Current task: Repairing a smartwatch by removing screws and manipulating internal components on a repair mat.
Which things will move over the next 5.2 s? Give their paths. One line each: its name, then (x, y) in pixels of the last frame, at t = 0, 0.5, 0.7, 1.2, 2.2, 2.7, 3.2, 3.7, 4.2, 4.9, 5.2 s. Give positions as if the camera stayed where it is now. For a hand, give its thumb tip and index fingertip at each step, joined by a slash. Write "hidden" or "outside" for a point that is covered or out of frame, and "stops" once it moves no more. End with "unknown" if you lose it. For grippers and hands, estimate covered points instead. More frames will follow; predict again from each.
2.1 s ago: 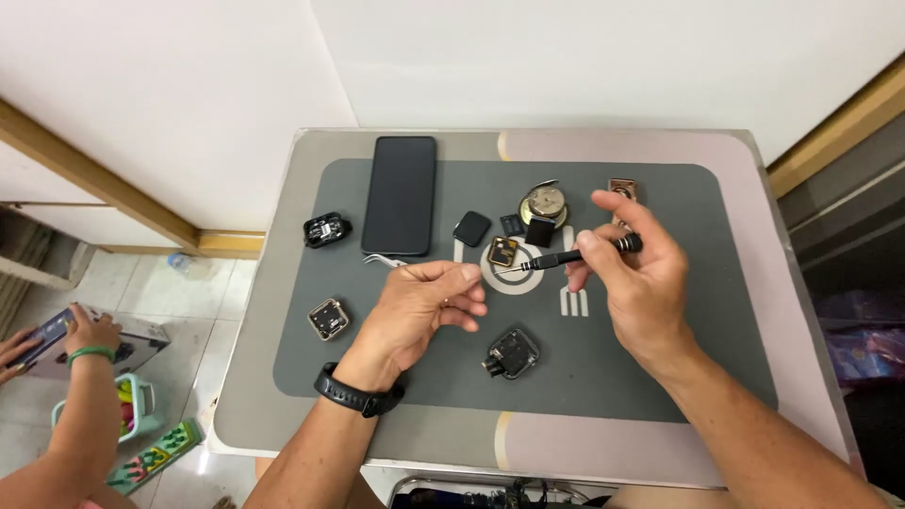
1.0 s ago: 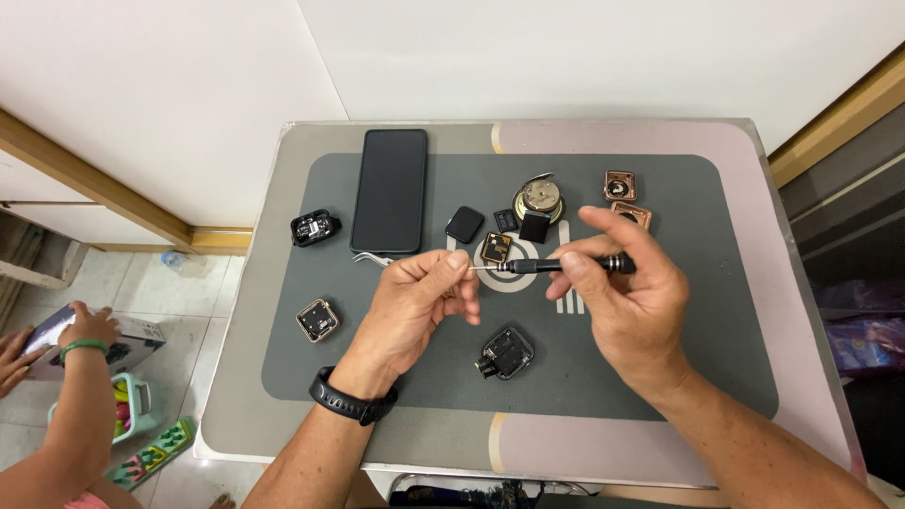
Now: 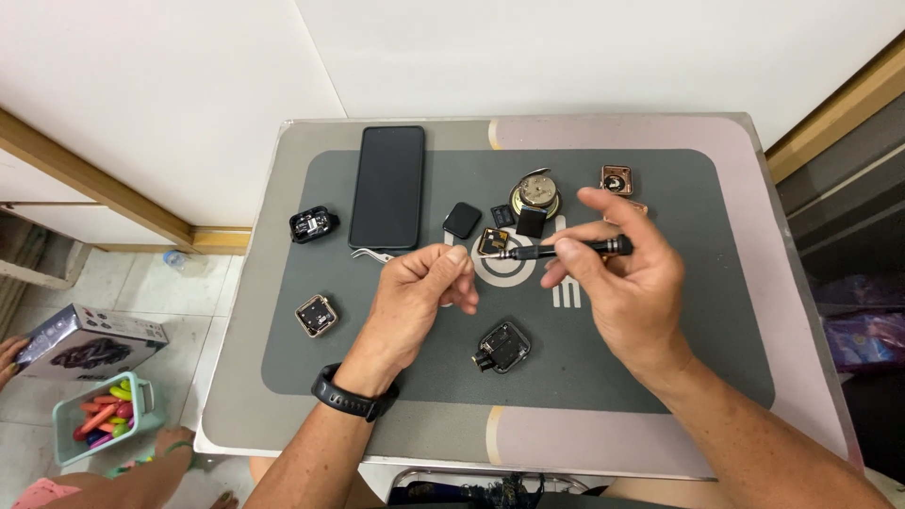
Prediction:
black precision screwdriver: (556, 250) (553, 255) (554, 256) (555, 256) (553, 253) (567, 252) (570, 242) (600, 269) (573, 323) (565, 327) (558, 328)
left hand: (462, 248)/(475, 274) (461, 247)/(470, 276) (462, 249)/(470, 276) (462, 250)/(470, 278) (427, 238)/(442, 269) unknown
right hand: (570, 249)/(588, 193) (561, 253)/(578, 198) (562, 252)/(579, 198) (563, 254)/(580, 201) (563, 253)/(579, 193) (575, 239)/(584, 192) (587, 228)/(608, 170) (607, 238)/(620, 182) (554, 299)/(543, 267) (536, 303)/(518, 279) (531, 304)/(511, 284)

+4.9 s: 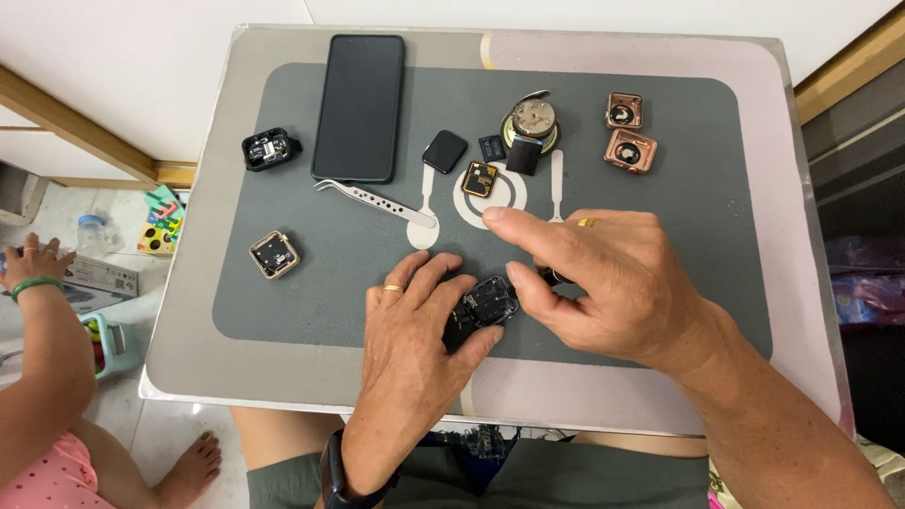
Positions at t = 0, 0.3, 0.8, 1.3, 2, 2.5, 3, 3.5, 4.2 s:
open black smartwatch body: (486, 305) (485, 305) (471, 309) (473, 308) (481, 302) (476, 304) (477, 302) (473, 305) (460, 321)
right hand: (520, 249)/(500, 219) (514, 250)/(492, 224) (490, 275)/(431, 262) (475, 263)/(440, 249) (493, 267)/(439, 244) (484, 268)/(441, 254) (489, 262)/(443, 248) (481, 268)/(441, 248) (470, 273)/(432, 270)

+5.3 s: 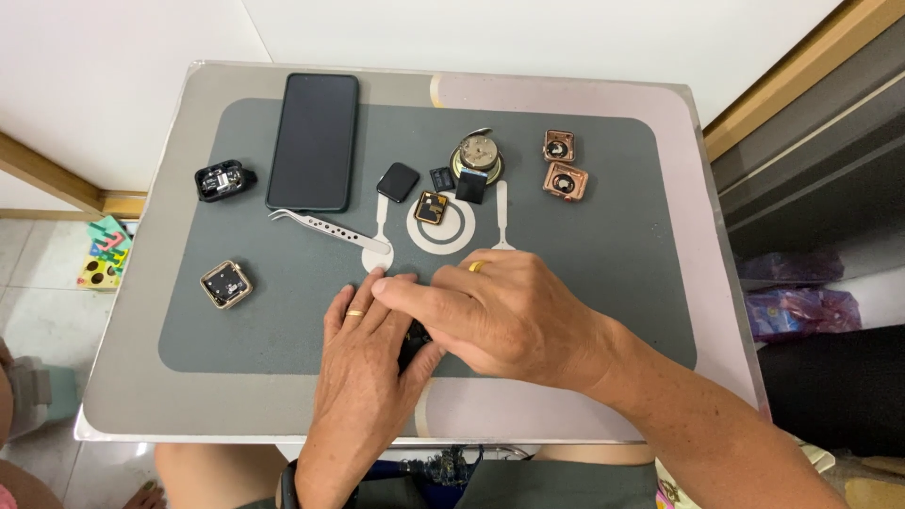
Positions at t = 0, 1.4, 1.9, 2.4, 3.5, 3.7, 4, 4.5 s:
right hand: (421, 290)/(385, 287) (451, 278)/(394, 280) (450, 282)/(397, 289) (450, 290)/(397, 299) (441, 281)/(398, 274) (450, 286)/(392, 286) (445, 277)/(406, 278) (450, 283)/(397, 288)

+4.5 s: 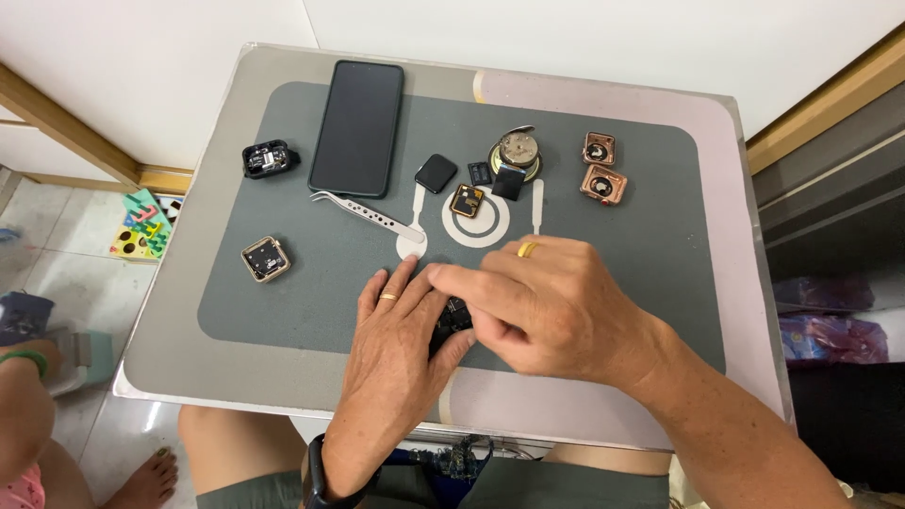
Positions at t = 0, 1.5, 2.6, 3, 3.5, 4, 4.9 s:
right hand: (490, 274)/(439, 274) (464, 280)/(453, 287) (481, 268)/(459, 277) (473, 278)/(452, 285) (480, 279)/(453, 287) (493, 284)/(441, 276) (482, 278)/(437, 277)

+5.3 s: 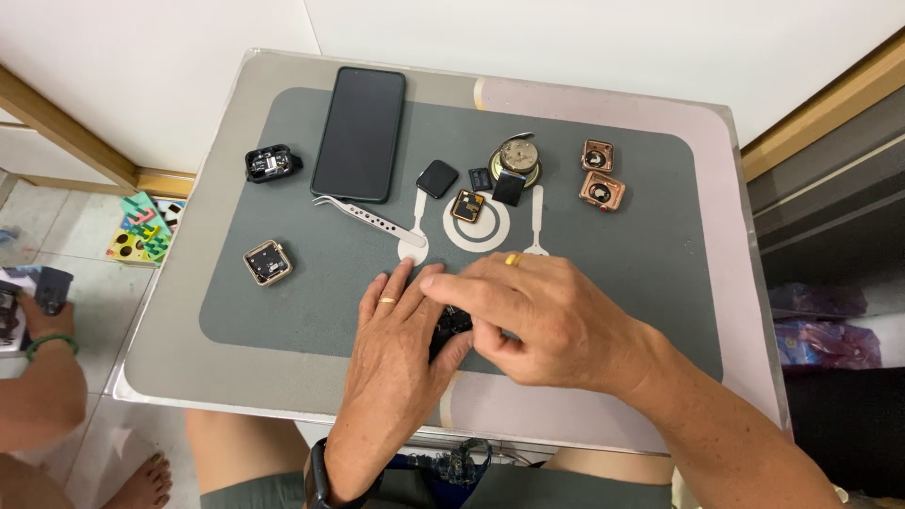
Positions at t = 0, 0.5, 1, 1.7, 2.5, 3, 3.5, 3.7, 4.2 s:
right hand: (488, 289)/(435, 283) (467, 277)/(445, 271) (467, 285)/(459, 284) (487, 278)/(444, 277) (482, 284)/(442, 287) (483, 276)/(465, 294) (487, 278)/(456, 287) (499, 292)/(441, 291) (492, 281)/(449, 277)

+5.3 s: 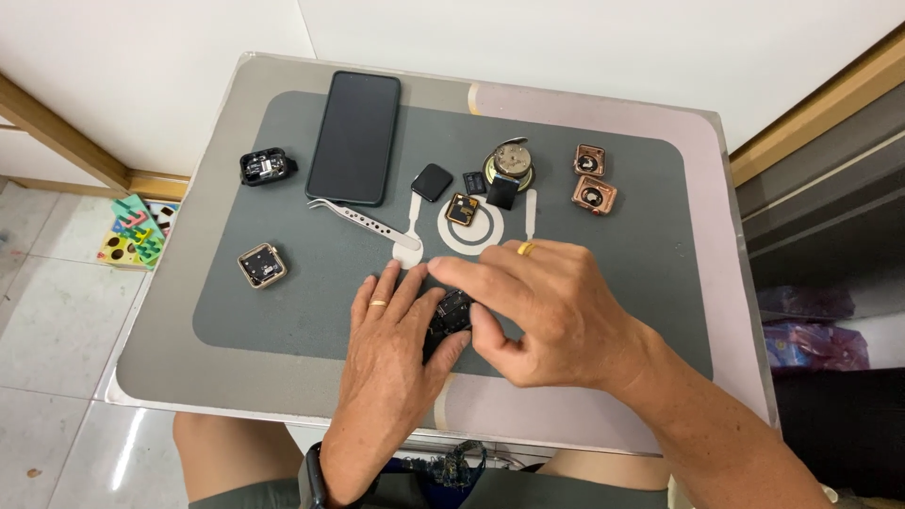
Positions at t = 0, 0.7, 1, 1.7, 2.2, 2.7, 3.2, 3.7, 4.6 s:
right hand: (483, 288)/(439, 267) (480, 285)/(443, 283) (488, 296)/(435, 290) (466, 282)/(444, 282) (461, 277)/(450, 271) (465, 276)/(448, 270) (476, 278)/(438, 275) (477, 283)/(435, 278) (458, 273)/(446, 267)

